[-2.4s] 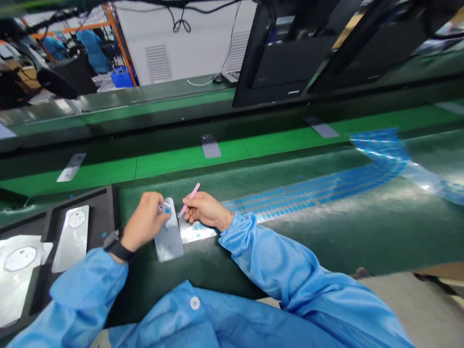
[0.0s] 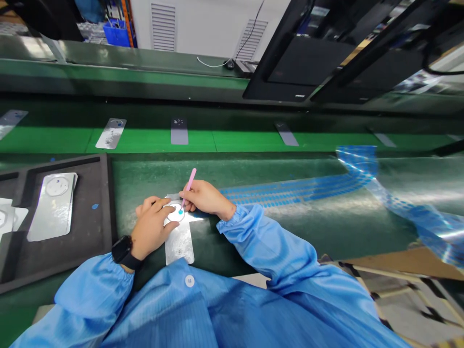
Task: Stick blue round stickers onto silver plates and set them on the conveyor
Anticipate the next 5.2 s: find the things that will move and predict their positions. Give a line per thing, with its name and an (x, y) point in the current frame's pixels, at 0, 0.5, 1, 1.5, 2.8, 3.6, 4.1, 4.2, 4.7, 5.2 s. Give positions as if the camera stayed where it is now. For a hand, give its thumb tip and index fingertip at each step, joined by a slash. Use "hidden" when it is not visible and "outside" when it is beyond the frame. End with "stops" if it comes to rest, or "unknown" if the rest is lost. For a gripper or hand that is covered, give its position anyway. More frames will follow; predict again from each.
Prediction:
pink tweezers: (188, 187) (186, 188) (186, 188) (191, 184) (194, 181) (195, 180) (206, 172) (209, 178) (203, 192) (202, 194)
silver plate: (178, 233) (178, 234) (178, 234) (178, 234) (171, 233) (139, 129) stops
silver plate: (179, 130) (179, 130) (179, 130) (179, 130) (179, 130) (135, 114) (163, 188) (168, 213) (170, 230) (172, 228)
left hand: (174, 222)/(176, 212) (175, 222)/(177, 212) (174, 222)/(177, 216) (173, 222)/(179, 215) (170, 222)/(166, 201) (128, 132)/(123, 126) (133, 189)/(132, 184) (147, 213)/(146, 207) (164, 218)/(162, 206) (171, 222)/(170, 212)
right hand: (179, 195)/(183, 202) (177, 196)/(182, 203) (178, 197)/(181, 203) (179, 193)/(183, 197) (182, 184)/(187, 190) (182, 179)/(188, 187) (190, 175)/(197, 181) (192, 183)/(200, 186) (193, 200)/(197, 203) (193, 202)/(197, 206)

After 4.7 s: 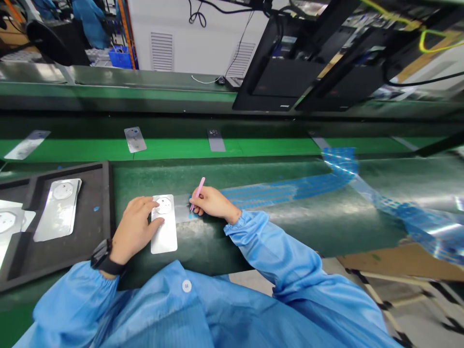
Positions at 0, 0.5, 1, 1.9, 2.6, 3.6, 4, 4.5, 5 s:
pink tweezers: (197, 194) (196, 197) (178, 188) (178, 191) (181, 188) (181, 188) (205, 175) (217, 178) (209, 182)
silver plate: (164, 223) (166, 225) (168, 233) (168, 231) (171, 231) (170, 232) (154, 195) (110, 133) (110, 133)
silver plate: (216, 140) (216, 140) (216, 140) (216, 140) (216, 140) (216, 140) (216, 140) (155, 135) (150, 139)
blue round sticker: hidden (191, 217) (173, 212) (173, 212) hidden hidden (149, 176) hidden hidden
left hand: (161, 219)/(159, 208) (168, 223)/(167, 214) (171, 230)/(168, 217) (173, 232)/(168, 221) (171, 229)/(172, 217) (168, 229)/(169, 217) (147, 180)/(147, 172) (164, 143)/(155, 138) (142, 137)/(144, 131)
right hand: (188, 202)/(191, 205) (188, 204)/(192, 207) (170, 197)/(173, 204) (170, 199)/(173, 206) (171, 194)/(174, 201) (171, 192)/(175, 198) (194, 175)/(198, 184) (210, 175)/(211, 185) (197, 186)/(202, 190)

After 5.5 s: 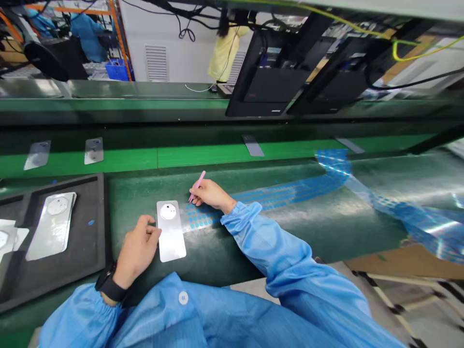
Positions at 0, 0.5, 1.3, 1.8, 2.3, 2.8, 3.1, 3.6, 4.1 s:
pink tweezers: (196, 187) (196, 188) (184, 195) (184, 195) (184, 196) (184, 196) (184, 196) (188, 193) (187, 192)
silver plate: (170, 230) (177, 234) (174, 237) (174, 237) (175, 236) (176, 236) (177, 237) (180, 234) (181, 235)
left hand: (157, 229)/(155, 223) (172, 231)/(171, 221) (172, 230)/(172, 223) (173, 230)/(172, 225) (172, 230)/(172, 226) (172, 230)/(175, 224) stops
right hand: (188, 191)/(190, 196) (188, 193)/(190, 196) (176, 201)/(179, 209) (176, 201)/(179, 208) (175, 203)/(178, 208) (175, 203)/(178, 207) (175, 203)/(178, 208) (178, 197)/(181, 200) (177, 196)/(180, 201)

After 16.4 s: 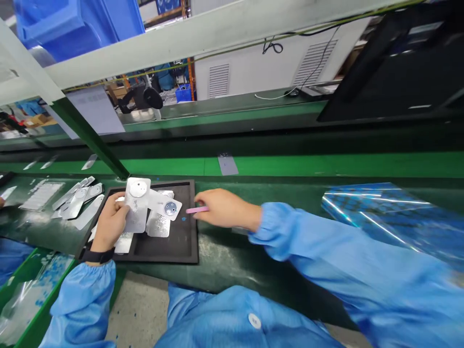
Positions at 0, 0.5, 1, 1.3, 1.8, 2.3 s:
pink tweezers: (197, 210) (164, 192) (272, 140) (233, 186) (276, 197) (274, 203)
silver plate: (136, 205) (117, 212) (130, 210) hidden hidden hidden
white plate with dark camera ring: (162, 204) (155, 203) (259, 176) (262, 222) (237, 227) (242, 238)
left hand: (129, 206)/(126, 195) (110, 212)/(106, 202) (154, 206)/(150, 202) (249, 216)/(241, 190) (233, 219)/(223, 201) (233, 233)/(231, 216)
right hand: (197, 214)/(199, 207) (171, 203)/(173, 201) (268, 148)/(272, 157) (249, 192)/(252, 187) (266, 195)/(267, 204) (262, 206)/(265, 207)

